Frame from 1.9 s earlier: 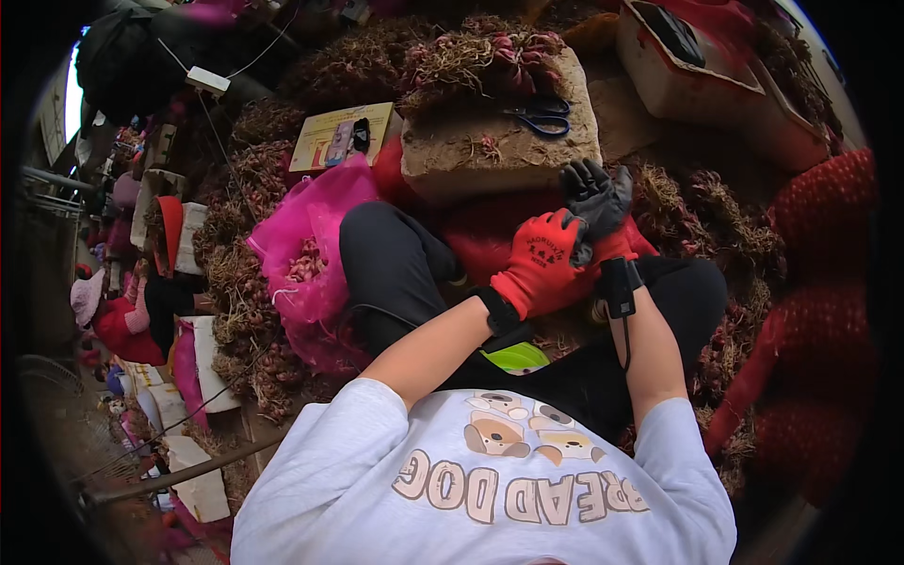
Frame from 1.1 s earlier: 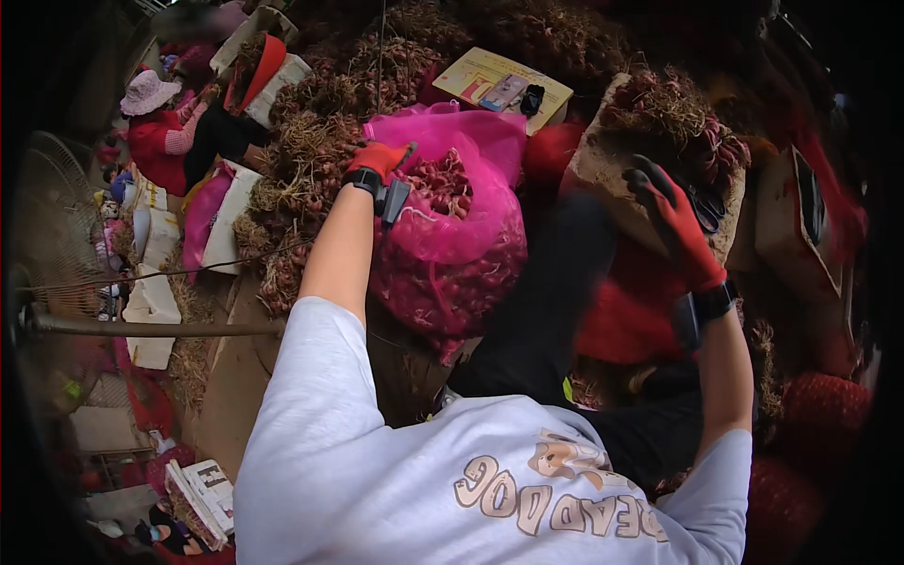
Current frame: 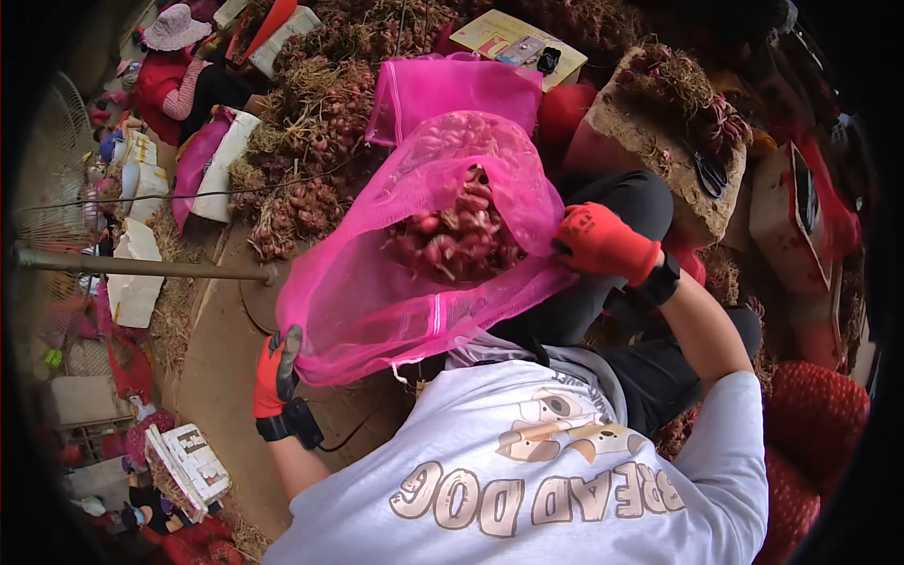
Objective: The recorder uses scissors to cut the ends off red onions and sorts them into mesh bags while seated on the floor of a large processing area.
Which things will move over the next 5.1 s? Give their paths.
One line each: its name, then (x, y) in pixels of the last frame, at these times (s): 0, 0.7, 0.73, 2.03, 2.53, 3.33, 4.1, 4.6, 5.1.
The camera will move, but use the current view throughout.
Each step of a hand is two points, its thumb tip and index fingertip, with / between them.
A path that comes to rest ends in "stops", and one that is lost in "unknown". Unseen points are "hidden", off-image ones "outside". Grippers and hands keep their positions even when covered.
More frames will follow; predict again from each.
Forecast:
pink mesh bag of onions: (431, 254) (457, 155) (470, 150) (554, 117) stops
blue-handled scissors: (705, 168) hidden hidden (706, 168) (683, 174) (761, 278) (773, 318) (707, 257) (693, 259)
red mesh bag: (681, 257) (681, 257) (681, 257) (681, 257) (681, 257) (656, 261) (658, 267) (668, 226) (670, 233)
left hand: (292, 348)/(294, 335) (290, 154)/(292, 132) (294, 163)/(298, 136) (623, 161)/(639, 150) (674, 162)/(677, 162) (626, 315)/(634, 288) (638, 239)/(643, 234) (631, 136)/(637, 135) (610, 250)/(622, 220)
right hand: (561, 261)/(561, 246) (635, 65)/(640, 79) (639, 74)/(643, 87) (704, 175)/(705, 177) (699, 178)/(702, 172) (765, 291)/(755, 277) (789, 314)/(784, 298) (696, 270)/(717, 255) (695, 259)/(693, 257)

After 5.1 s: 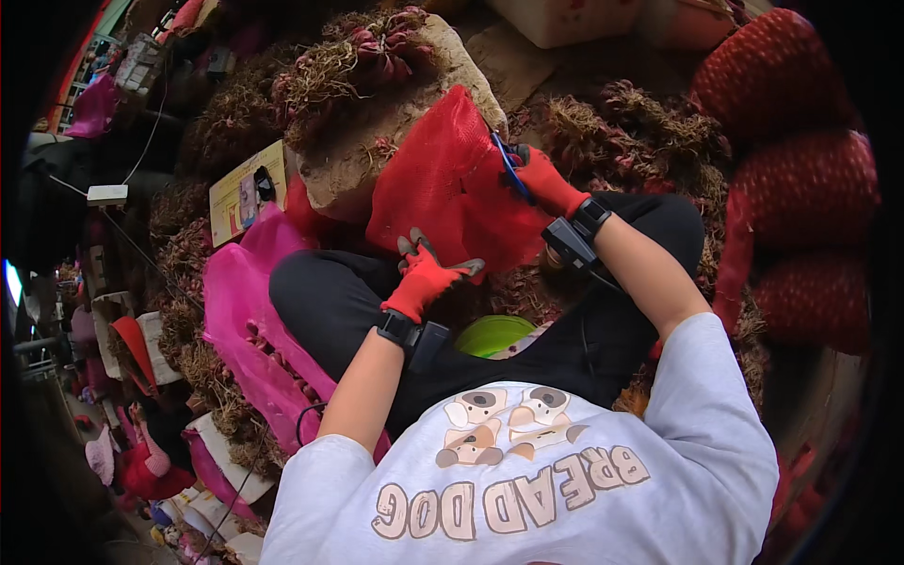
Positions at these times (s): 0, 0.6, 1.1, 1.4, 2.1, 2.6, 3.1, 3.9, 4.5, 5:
blue-handled scissors: (506, 162) (608, 128) (589, 141) (575, 116) (591, 92) (527, 134) (546, 111) (621, 58) (603, 118) (568, 131)
red mesh bag: (452, 191) (464, 217) (453, 222) (447, 218) (396, 258) (396, 258) (396, 258) (396, 258) (396, 258) (454, 241)
left hand: (443, 249)/(417, 227) (303, 251)/(299, 223) (298, 203)/(291, 204) (311, 215)/(295, 211) (522, 265)/(522, 214) (589, 271)/(639, 193) (598, 277)/(631, 227) (593, 231)/(582, 210) (523, 262)/(501, 191) (436, 258)/(436, 217)
right hand: (500, 171)/(504, 162) (605, 172)/(598, 165) (587, 169)/(588, 171) (571, 134)/(570, 140) (616, 63)/(558, 63) (547, 95)/(509, 126) (569, 68)/(521, 94) (587, 44)/(589, 37) (595, 89)/(575, 96) (564, 103)/(528, 112)

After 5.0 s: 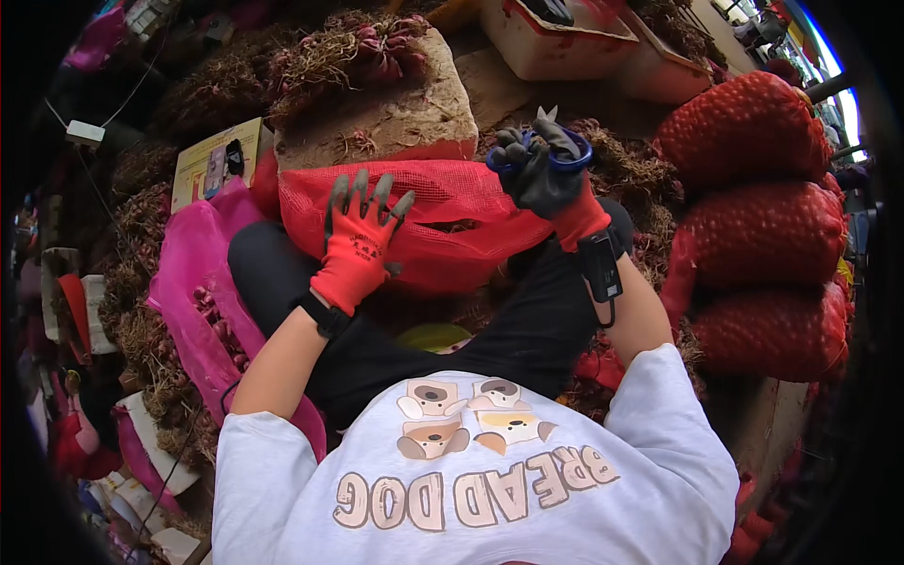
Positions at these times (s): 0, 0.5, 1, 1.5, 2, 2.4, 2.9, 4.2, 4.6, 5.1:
blue-handled scissors: (541, 144) (478, 135) (544, 126) (441, 173) (510, 147) (448, 195) (452, 135) (672, 117) (677, 158) (678, 209)
left hand: (398, 246)/(406, 206) (409, 351)/(408, 334) (408, 326)/(408, 304) (409, 274)/(388, 210) (376, 195)/(343, 172) (380, 292)/(373, 267) (403, 202)/(394, 154) (325, 491)/(337, 481) (301, 446)/(313, 442) (282, 444)/(296, 442)
right hand: (541, 120)/(509, 122) (468, 155)/(473, 158) (588, 129)/(535, 124) (447, 201)/(459, 173) (510, 159)/(506, 167) (459, 211)/(460, 187) (452, 160)/(449, 157) (655, 128)/(653, 120) (575, 375)/(570, 373) (569, 395)/(565, 392)

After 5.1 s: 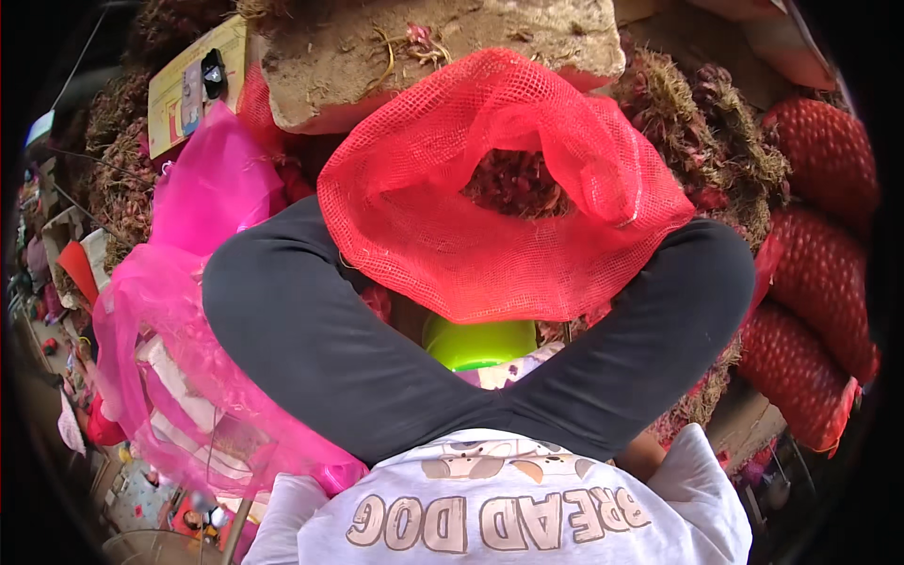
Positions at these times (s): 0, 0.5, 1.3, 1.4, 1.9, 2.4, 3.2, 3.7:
blue-handled scissors: (805, 289) (776, 317) (585, 194) (587, 176) (595, 145) (594, 186) (697, 48) (727, 48)
red mesh bag: (497, 191) (497, 191) (497, 191) (521, 171) (488, 223) (487, 190) (481, 212) (481, 212)
left hand: (318, 427)/(331, 416) (320, 397)/(332, 378) (201, 500)/(170, 456) (359, 470)/(316, 413) (431, 388)/(419, 358) (463, 172)/(427, 140) outside outside
right hand: (617, 384)/(613, 377) (752, 310)/(757, 294) (595, 215)/(587, 190) (595, 206)/(591, 175) (606, 165)/(612, 134) (615, 198)/(616, 172) (666, 63)/(640, 67) (707, 58)/(672, 47)

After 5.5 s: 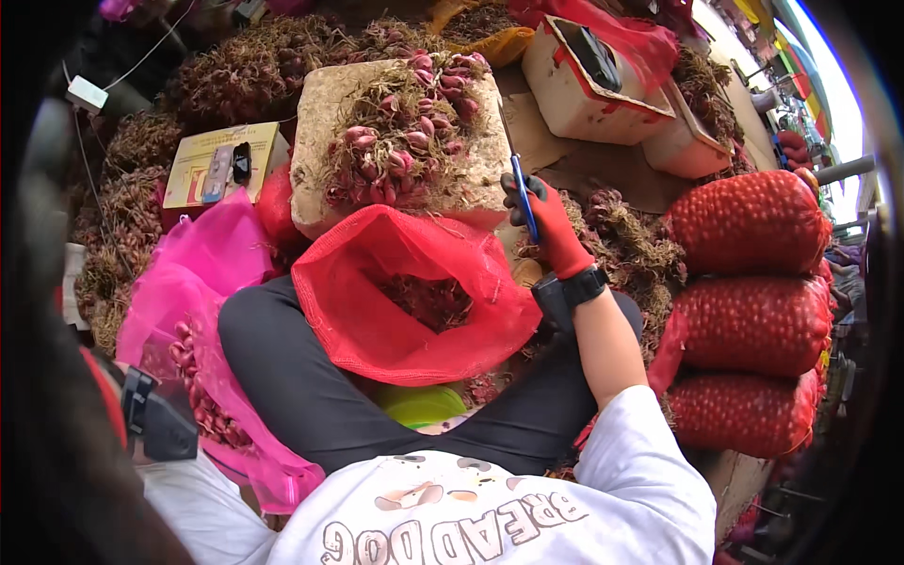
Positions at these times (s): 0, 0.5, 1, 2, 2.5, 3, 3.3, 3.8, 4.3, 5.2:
blue-handled scissors: (518, 181) (559, 228) (499, 270) (471, 263) (524, 196) (413, 195) (437, 183) (428, 185) (408, 234) (420, 215)
red mesh bag: (412, 297) (412, 297) (425, 293) (425, 290) (430, 299) stops
bunch of red onions with dry stalks: (388, 148) (388, 148) (388, 148) (388, 148) (395, 140) (383, 136) (384, 138) (370, 156) (387, 155) (380, 158)
left hand: (58, 202)/(44, 158) (153, 264)/(143, 251) (397, 238)/(390, 206) (446, 348)/(438, 329) (368, 165)/(352, 131) (360, 178)/(345, 151) (370, 165)/(359, 136) (343, 218)/(326, 193) (329, 206)/(333, 192) (296, 158)/(301, 151)
right hand: (513, 185)/(504, 182) (542, 224)/(535, 218) (500, 274)/(514, 260) (481, 268)/(496, 250) (529, 215)/(506, 218) (416, 199)/(401, 222) (436, 194)/(424, 194) (436, 203)/(426, 214) (412, 244)/(407, 255) (417, 227)/(414, 230)

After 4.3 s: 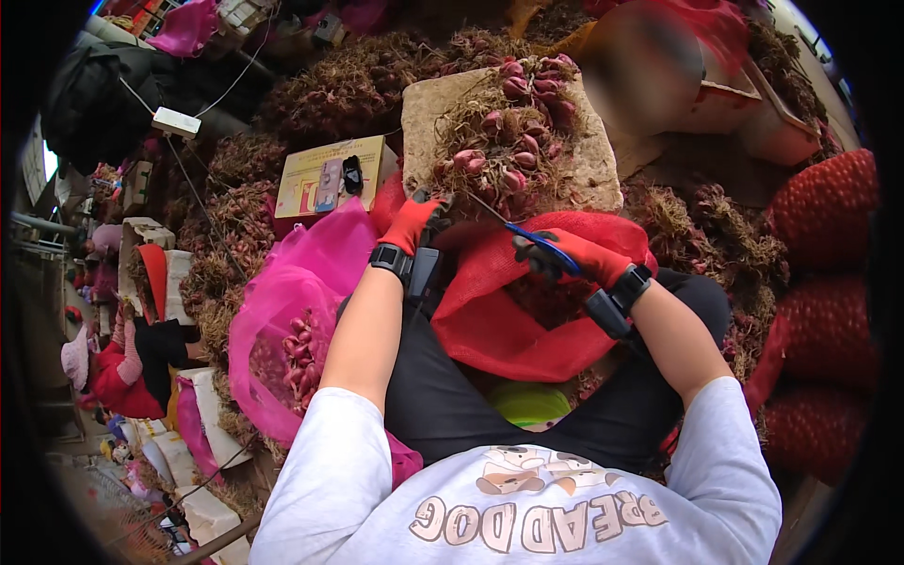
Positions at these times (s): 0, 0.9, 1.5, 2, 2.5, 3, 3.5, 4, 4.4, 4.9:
blue-handled scissors: (520, 233) (531, 215) (522, 222) (593, 247) (601, 287) (576, 282) (562, 300) (575, 300) (584, 285) (593, 263)
small red onion: hidden (419, 178) (349, 178) (516, 286) (552, 321) (528, 292) (511, 280) (510, 276) (525, 286) (540, 287)
left hand: (443, 208)/(446, 195) (407, 165)/(411, 157) (334, 168)/(339, 167) (510, 292)/(517, 267) (553, 323)/(561, 308) (525, 295)/(532, 278) (494, 279)/(511, 264) (509, 283)/(511, 258) (526, 295)/(523, 272) (532, 300)/(534, 284)
right hand: (524, 242)/(520, 254) (529, 227)/(526, 230) (526, 236)/(531, 231) (583, 281)/(572, 266) (581, 313)/(576, 299) (569, 307)/(566, 296) (567, 332)/(583, 297) (574, 326)/(588, 305) (569, 313)/(568, 299) (567, 291)/(564, 278)

